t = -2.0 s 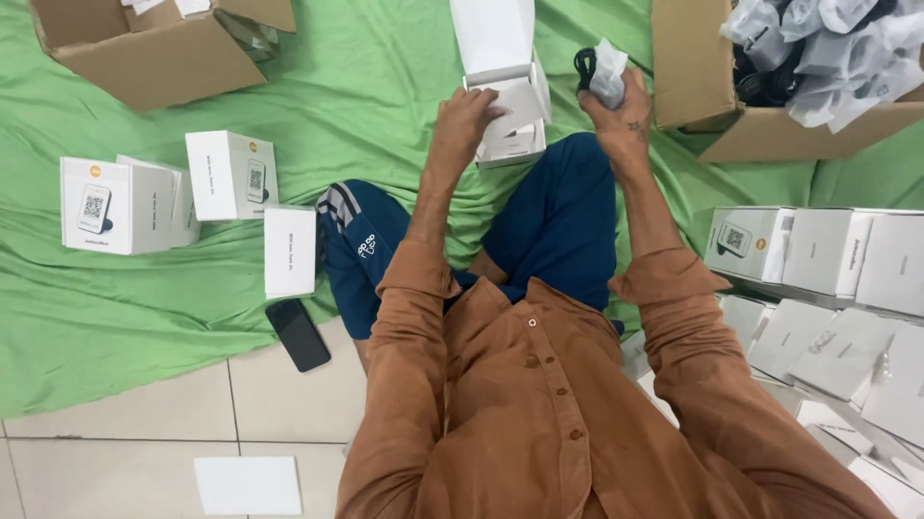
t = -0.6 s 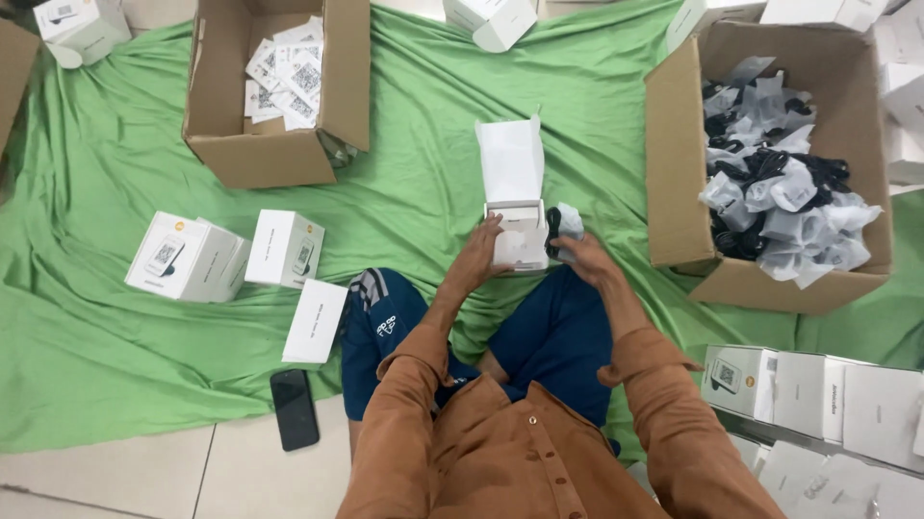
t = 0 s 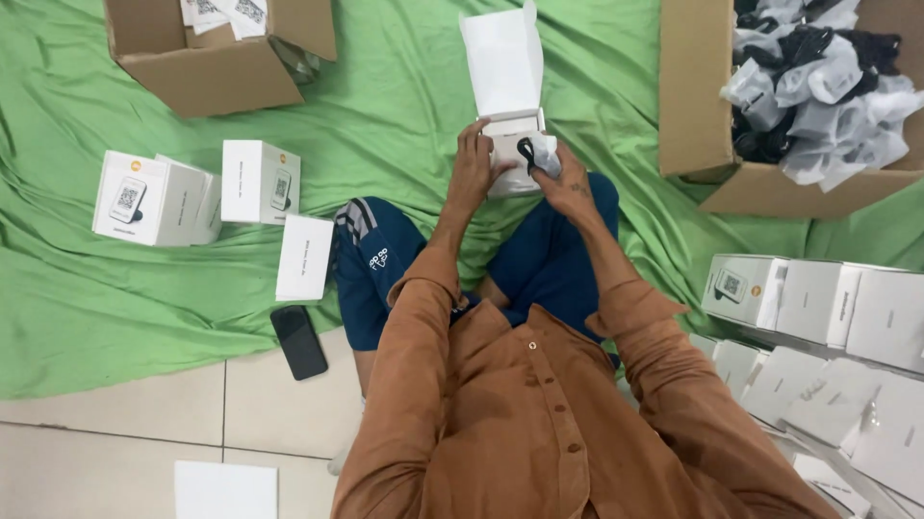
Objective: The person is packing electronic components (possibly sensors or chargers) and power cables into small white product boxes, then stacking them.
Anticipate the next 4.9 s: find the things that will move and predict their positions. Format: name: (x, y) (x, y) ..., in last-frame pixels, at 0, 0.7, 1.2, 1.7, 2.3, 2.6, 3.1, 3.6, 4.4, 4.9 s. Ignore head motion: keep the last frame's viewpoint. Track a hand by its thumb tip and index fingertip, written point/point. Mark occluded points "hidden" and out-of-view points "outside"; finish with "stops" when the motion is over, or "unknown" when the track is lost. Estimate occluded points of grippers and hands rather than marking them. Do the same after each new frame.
white product box: (511, 148) (514, 158) (511, 157) (510, 163) (500, 152) (514, 129) (514, 129) (514, 129) (507, 145) (501, 158)
wrapped charger with black cable: (539, 154) (535, 188) (529, 172) (520, 139) (534, 140) (582, 159) (899, 150) hidden hidden hidden
left hand: (512, 167)/(491, 148) (496, 198)/(502, 178) (486, 182)/(486, 156) (489, 147)/(463, 106) (497, 169)/(474, 107) (569, 173)/(577, 167) (831, 135)/(823, 104) (477, 111)/(471, 106) (476, 148)/(469, 128) (473, 156)/(468, 139)
right hand: (532, 174)/(538, 147) (549, 207)/(545, 177) (540, 192)/(538, 164) (522, 157)/(527, 123) (531, 158)/(542, 128) (586, 179)/(600, 160) (855, 149)/outside (586, 91)/(610, 77) (536, 166)/(539, 113) (521, 180)/(538, 118)

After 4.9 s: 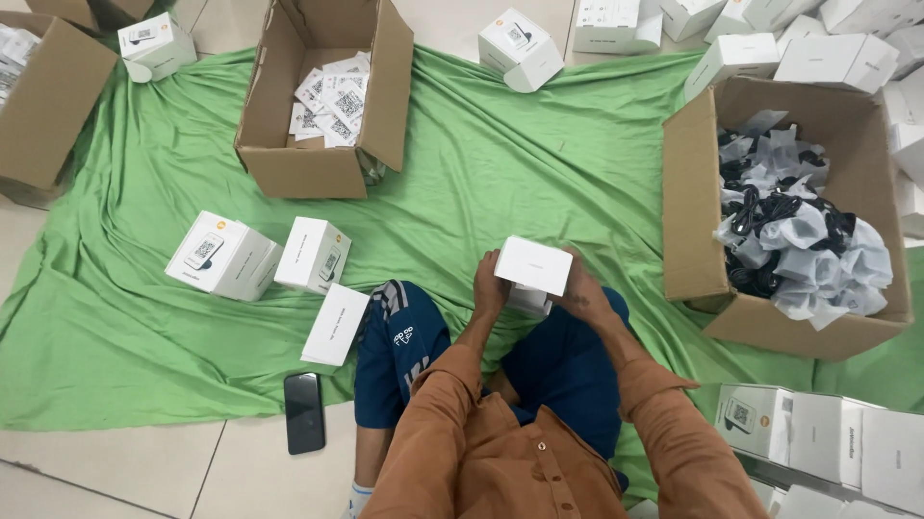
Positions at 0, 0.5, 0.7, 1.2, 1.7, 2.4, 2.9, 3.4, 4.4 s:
left hand: (507, 272)/(505, 257) (512, 270)/(507, 258) (514, 283)/(514, 263) (471, 260)/(498, 269) (502, 286)/(492, 289) (487, 297)/(503, 274) (507, 301)/(495, 261) (512, 284)/(505, 275) (510, 287)/(505, 275)
right hand: (547, 296)/(564, 247) (553, 298)/(568, 254) (563, 293)/(575, 257) (556, 317)/(564, 272) (530, 308)/(553, 301) (540, 306)/(564, 281) (548, 307)/(550, 270) (569, 319)/(560, 276) (566, 309)/(565, 273)

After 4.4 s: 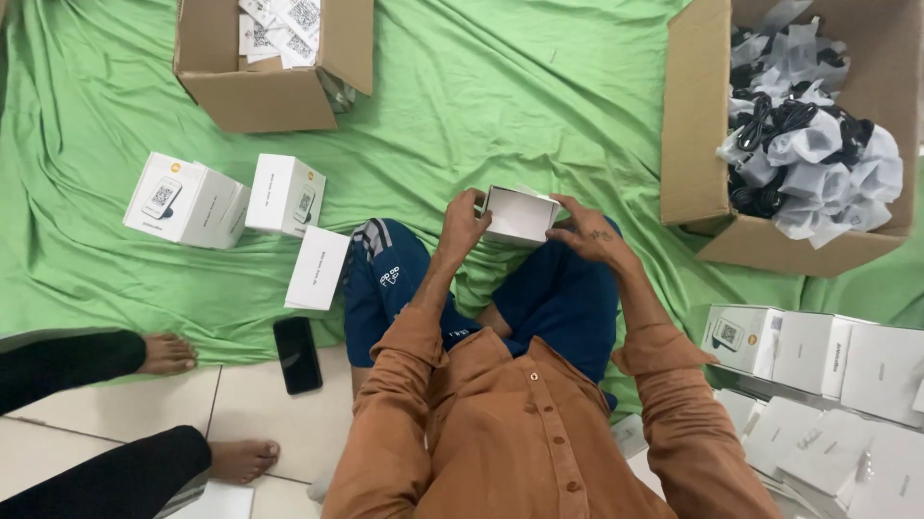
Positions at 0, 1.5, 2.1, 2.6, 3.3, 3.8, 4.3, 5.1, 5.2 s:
white product box: (520, 216) (521, 217) (514, 191) (517, 188) (583, 187) (772, 267) outside hidden hidden
white product box: outside outside outside outside outside outside outside outside (473, 155)
left hand: (490, 214)/(484, 201) (491, 223)/(482, 188) (488, 236)/(489, 204) (494, 241)/(489, 197) (553, 218)/(542, 195) (699, 296)/(699, 245) outside (436, 162)/(410, 148) (451, 166)/(428, 149)
right hand: (551, 236)/(550, 196) (532, 246)/(551, 196) (531, 239)/(535, 205) (528, 235)/(539, 199) (602, 220)/(620, 208) (740, 339)/(820, 319) outside (510, 215)/(544, 165) (493, 203)/(529, 150)

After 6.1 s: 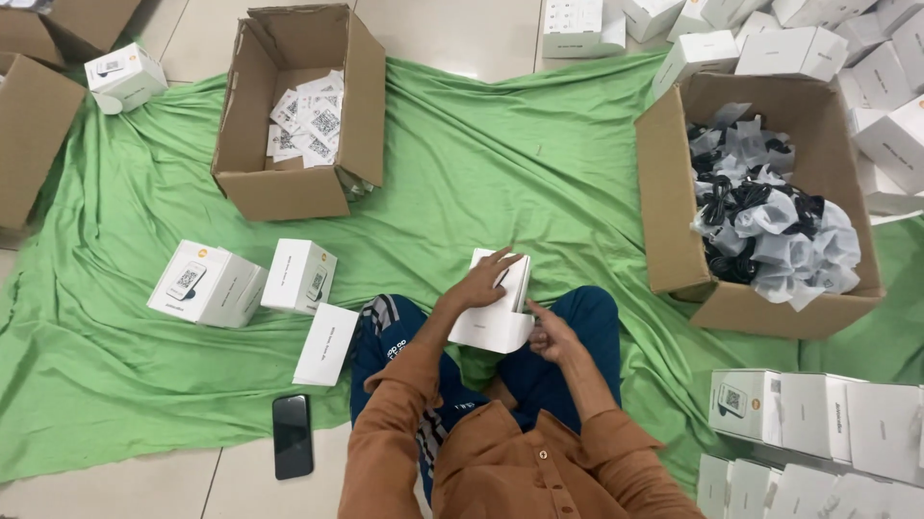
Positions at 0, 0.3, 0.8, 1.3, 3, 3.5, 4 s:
white product box: (492, 300) (491, 299) (500, 302) (496, 319) (509, 329) (488, 314) (494, 307)
left hand: (506, 292)/(514, 254) (469, 310)/(473, 270) (484, 316)/(468, 299) (489, 334)/(480, 314) (760, 311)/(783, 283) (470, 242)/(446, 243) (480, 306)/(477, 295)
right hand: (529, 299)/(534, 319) (535, 295)/(531, 308) (564, 271)/(545, 273) (577, 279)/(580, 273) (800, 288)/(807, 284) (540, 262)/(549, 248) (518, 315)/(527, 266)

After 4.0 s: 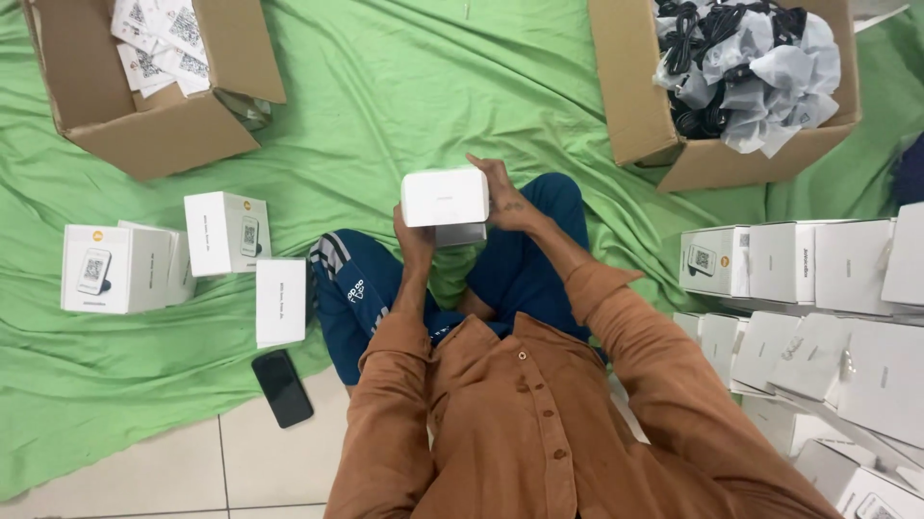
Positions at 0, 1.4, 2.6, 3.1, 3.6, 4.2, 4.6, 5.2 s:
white product box: (446, 205) (446, 203) (459, 185) hidden hidden hidden hidden hidden
white product box: (282, 301) (282, 301) (282, 301) (282, 301) (282, 301) (281, 308) (357, 204) (478, 187)
left hand: (428, 210)/(422, 199) (401, 222)/(407, 207) (443, 202)/(421, 167) outside (496, 192)/(477, 159) (291, 319)/(264, 311) (346, 252)/(319, 236) (422, 221)/(423, 214)
right hand: (471, 213)/(470, 155) (478, 253)/(475, 192) (493, 217)/(491, 159) outside unknown

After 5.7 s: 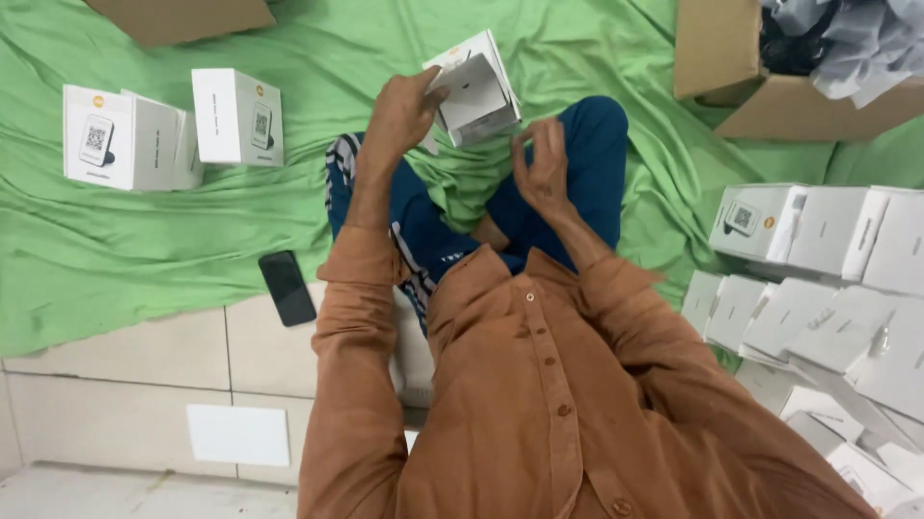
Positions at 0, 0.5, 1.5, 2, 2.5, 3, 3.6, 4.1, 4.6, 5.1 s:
white product box: (474, 92) (466, 121) (466, 118) (463, 98) (493, 101) (493, 101) (472, 104) (477, 122) stops
coiled black cable: hidden hidden (461, 149) (533, 102) (653, 22) (785, 22) hidden hidden hidden hidden
charger in white wrap: hidden hidden hidden hidden (735, 58) outside hidden hidden hidden hidden
right hand: (514, 140)/(521, 135) (470, 165)/(479, 158) (470, 131)/(483, 130) (469, 131)/(476, 130) (701, 87)/(741, 59) (814, 13)/outside (497, 142)/(491, 123) (510, 148)/(483, 99) (500, 143)/(491, 114) (504, 138)/(499, 119)

